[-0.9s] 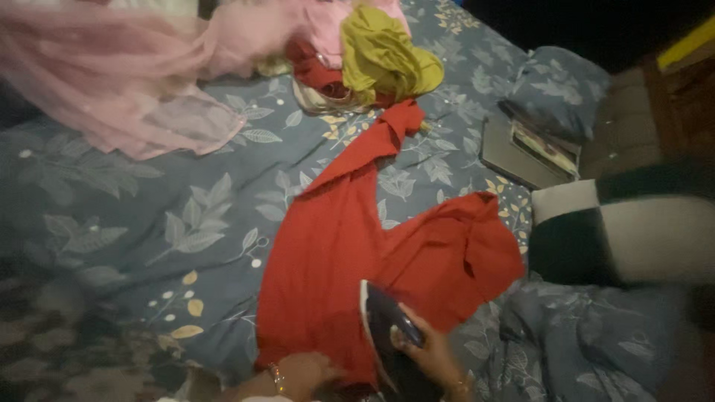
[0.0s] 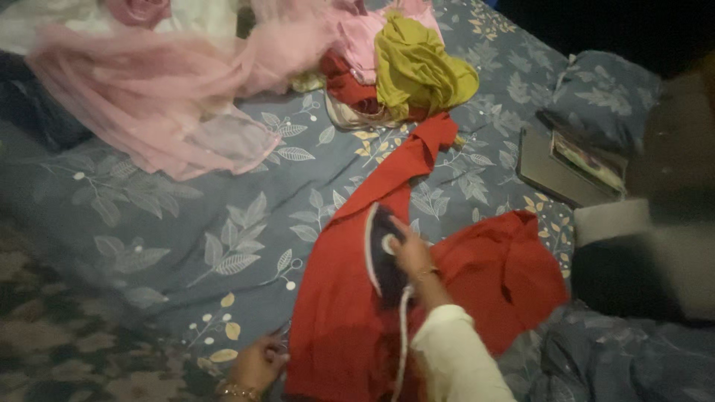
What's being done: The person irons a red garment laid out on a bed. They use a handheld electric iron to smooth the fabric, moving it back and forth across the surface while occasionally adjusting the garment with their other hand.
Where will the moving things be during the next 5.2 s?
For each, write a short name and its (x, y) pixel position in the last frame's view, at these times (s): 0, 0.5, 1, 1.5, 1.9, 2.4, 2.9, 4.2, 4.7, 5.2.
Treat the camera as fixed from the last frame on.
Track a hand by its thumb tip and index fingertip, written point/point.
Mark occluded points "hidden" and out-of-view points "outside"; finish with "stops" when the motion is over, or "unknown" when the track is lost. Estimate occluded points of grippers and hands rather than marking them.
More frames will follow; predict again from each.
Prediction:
dark blue electric iron: (387, 255) (358, 313) (360, 241) (358, 314) (444, 324) (511, 366) (506, 370) (288, 313) (432, 302) (375, 319)
red trousers: (369, 307) (409, 270) (387, 284) (408, 269) (382, 269) (273, 227) (267, 242) (232, 242) stops
left hand: (284, 354)/(278, 342) (292, 318)/(286, 320) (283, 320)/(280, 324) (283, 306)/(280, 310) (246, 265)/(244, 265) (267, 282)/(272, 248) (284, 328)/(292, 318) (220, 344)/(232, 307) (206, 342)/(233, 310) (231, 355)/(251, 317)
right hand: (388, 240)/(390, 216) (363, 322)/(350, 291) (360, 236)/(355, 210) (355, 316)/(345, 295) (448, 333)/(456, 299) (516, 369)/(531, 332) (509, 372)/(523, 337) (294, 320)/(309, 301) (436, 293)/(446, 285) (383, 326)/(392, 307)

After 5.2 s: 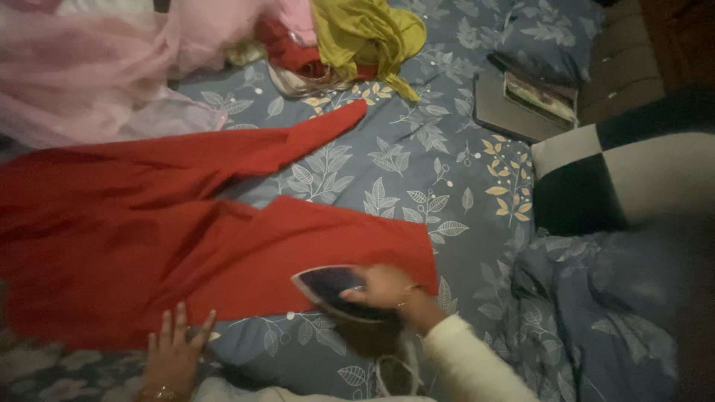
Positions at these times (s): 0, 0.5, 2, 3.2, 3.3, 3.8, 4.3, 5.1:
dark blue electric iron: (341, 291) (317, 272) (374, 237) (417, 256) (432, 261) (442, 313) (427, 259) (372, 267)
left hand: (197, 352)/(213, 310) (197, 352)/(207, 312) (291, 325)/(282, 287) (284, 331)/(276, 292) (283, 330)/(274, 291) (278, 328)/(269, 291) (276, 330)/(271, 290) (276, 325)/(271, 285)
right hand: (349, 297)/(357, 277) (315, 268)/(333, 254) (375, 223)/(391, 224) (419, 234)/(437, 236) (433, 243)/(450, 248) (443, 292)/(457, 298) (425, 243)/(433, 248) (373, 257)/(390, 251)

